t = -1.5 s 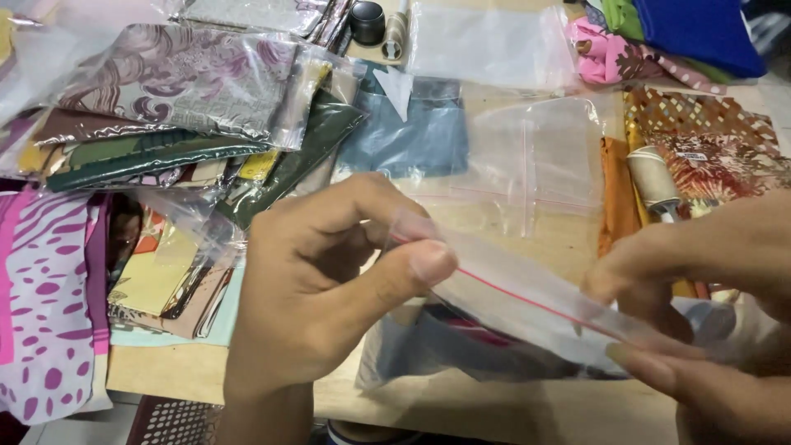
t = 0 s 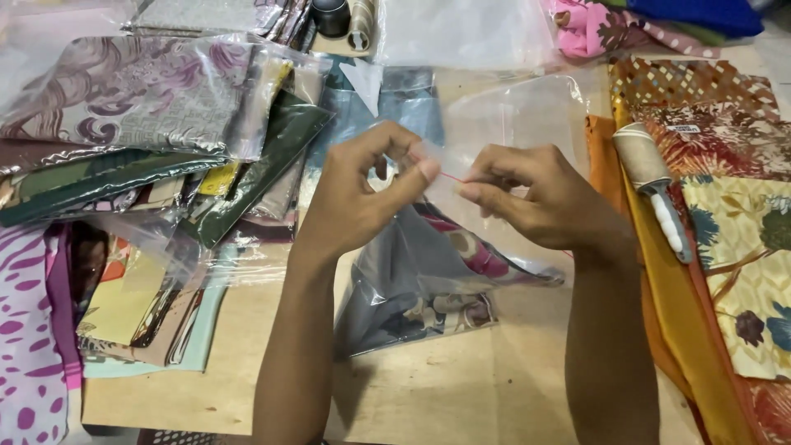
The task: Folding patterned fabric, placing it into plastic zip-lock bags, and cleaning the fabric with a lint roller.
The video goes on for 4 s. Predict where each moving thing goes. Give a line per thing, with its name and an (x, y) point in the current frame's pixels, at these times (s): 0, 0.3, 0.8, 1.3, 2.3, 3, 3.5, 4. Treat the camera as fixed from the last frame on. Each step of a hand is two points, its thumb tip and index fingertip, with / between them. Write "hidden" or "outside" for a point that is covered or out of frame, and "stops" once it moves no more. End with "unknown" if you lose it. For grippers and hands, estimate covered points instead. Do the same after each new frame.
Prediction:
left hand: (431, 171)/(425, 169) (443, 182)/(433, 182) (430, 191)/(419, 174) (438, 181)/(426, 166) (429, 178)/(428, 171) (433, 193)/(415, 156) (467, 199)/(448, 166) (468, 204)/(443, 170)
right hand: (465, 197)/(473, 200) (460, 205)/(459, 196) (467, 196)/(475, 195) (481, 200)/(485, 194) (479, 200)/(490, 200) (484, 201)/(496, 206) (478, 209)/(487, 212) (476, 208)/(479, 213)

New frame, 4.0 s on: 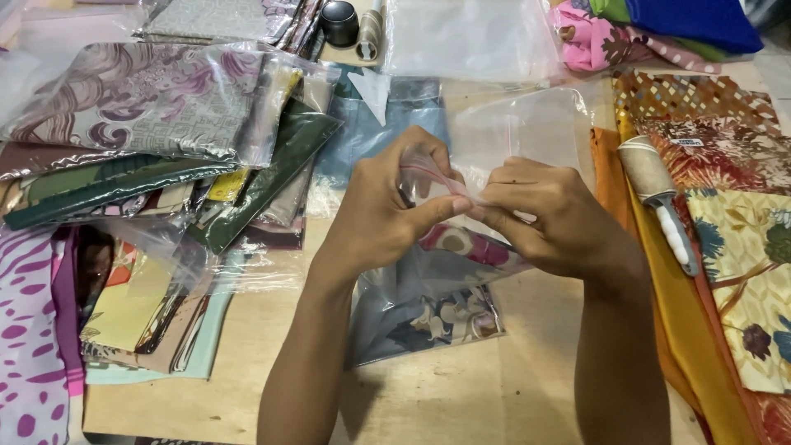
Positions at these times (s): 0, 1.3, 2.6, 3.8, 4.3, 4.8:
zip-lock bag with grey patterned fabric: (435, 274) (432, 265) (412, 56) (436, 252) stops
left hand: (468, 209)/(443, 177) (403, 162)/(402, 157) unknown
right hand: (476, 213)/(479, 218) (498, 194)/(508, 197) outside (469, 248)/(470, 219) (434, 194)/(436, 166) (433, 192)/(435, 167)

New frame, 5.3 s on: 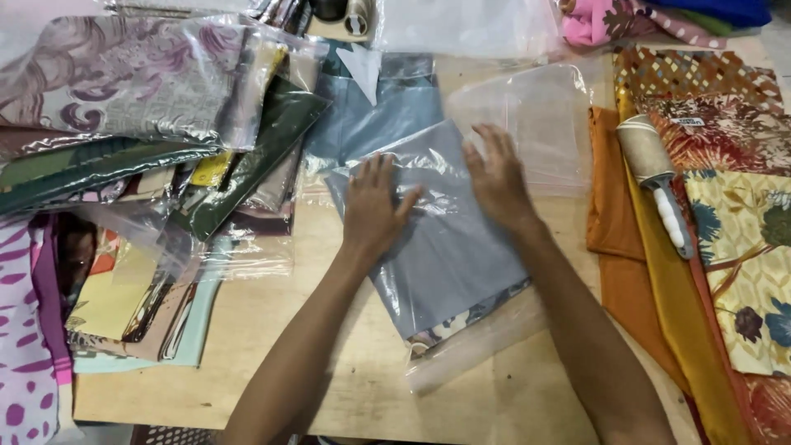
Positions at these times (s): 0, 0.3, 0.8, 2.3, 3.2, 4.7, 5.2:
zip-lock bag with grey patterned fabric: (435, 241) (433, 244) (422, 255) (85, 84) (70, 71) hidden hidden
yellow floral fabric: (744, 269) (744, 269) (744, 269) hidden hidden outside outside
left hand: (418, 187)/(390, 157) (360, 190)/(330, 167) (357, 184)/(338, 172) outside (96, 91)/(59, 82) outside outside
right hand: (464, 149)/(472, 131) (474, 225)/(508, 224) (491, 238)/(502, 198) (273, 1)/outside (259, 85)/(268, 60) outside outside

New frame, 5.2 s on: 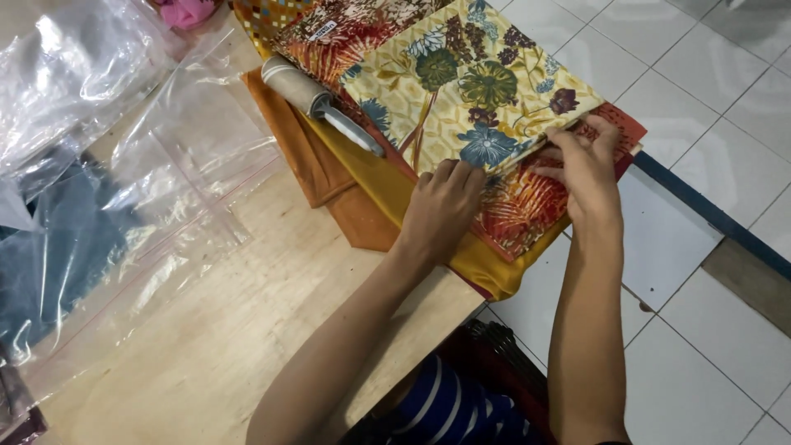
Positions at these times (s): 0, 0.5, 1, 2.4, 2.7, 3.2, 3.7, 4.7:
yellow floral fabric: (472, 89) (486, 151) (487, 171) (210, 364) (199, 379) (138, 442) (156, 423) outside
left hand: (477, 179)/(479, 174) (516, 254)/(524, 243) (521, 292)/(524, 284) (135, 389)/(115, 368) (94, 433)/(69, 415) outside outside/(69, 434) outside
right hand: (555, 129)/(592, 120) (584, 133)/(644, 114) (582, 154)/(674, 94) (202, 403)/(184, 388) (249, 332)/(232, 303) outside/(147, 418) (200, 383)/(209, 320) outside

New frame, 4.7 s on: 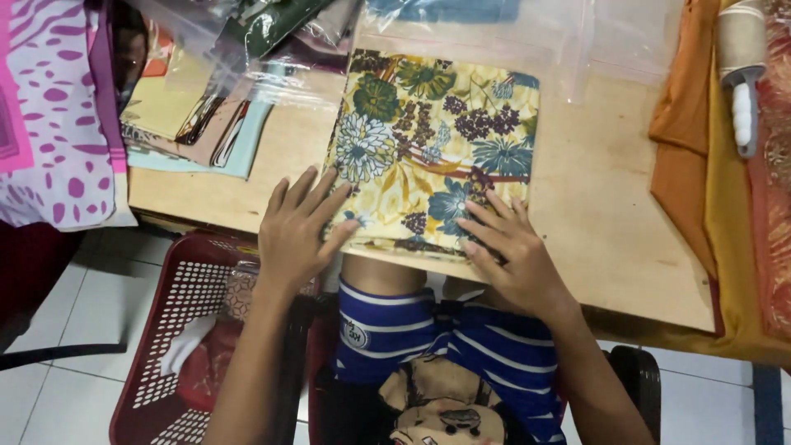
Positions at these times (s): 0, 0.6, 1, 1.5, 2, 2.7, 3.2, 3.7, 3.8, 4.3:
yellow floral fabric: (433, 151) (432, 152) (425, 155) (449, 156) (459, 158) (504, 190) (546, 215) (537, 214) (533, 212) (458, 199)
left hand: (363, 225)/(352, 186) (339, 218)/(341, 200) (324, 226)/(329, 203) (400, 177)/(417, 170) (582, 218)/(594, 223) (660, 297)/(671, 307) (558, 233)/(535, 226) (495, 203)/(503, 193) (470, 184)/(479, 175) (240, 140)/(244, 121)
right hand: (463, 247)/(455, 224) (470, 247)/(463, 236) (467, 248)/(463, 234) (463, 215)/(455, 181) (551, 142)/(545, 135) (612, 223)/(635, 170) (727, 237)/(723, 212) (662, 262)/(696, 228) (668, 259)/(692, 235) (684, 243)/(686, 239)

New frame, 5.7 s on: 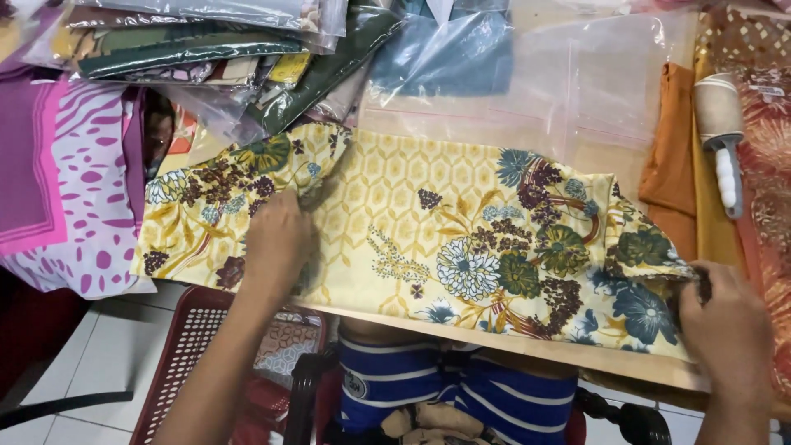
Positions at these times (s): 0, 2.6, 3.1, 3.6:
yellow floral fabric: (414, 235) (444, 266) (453, 273) (491, 282)
left hand: (295, 215)/(290, 208) (133, 227)/(142, 230) (156, 211)/(145, 214) (328, 169)/(314, 139)

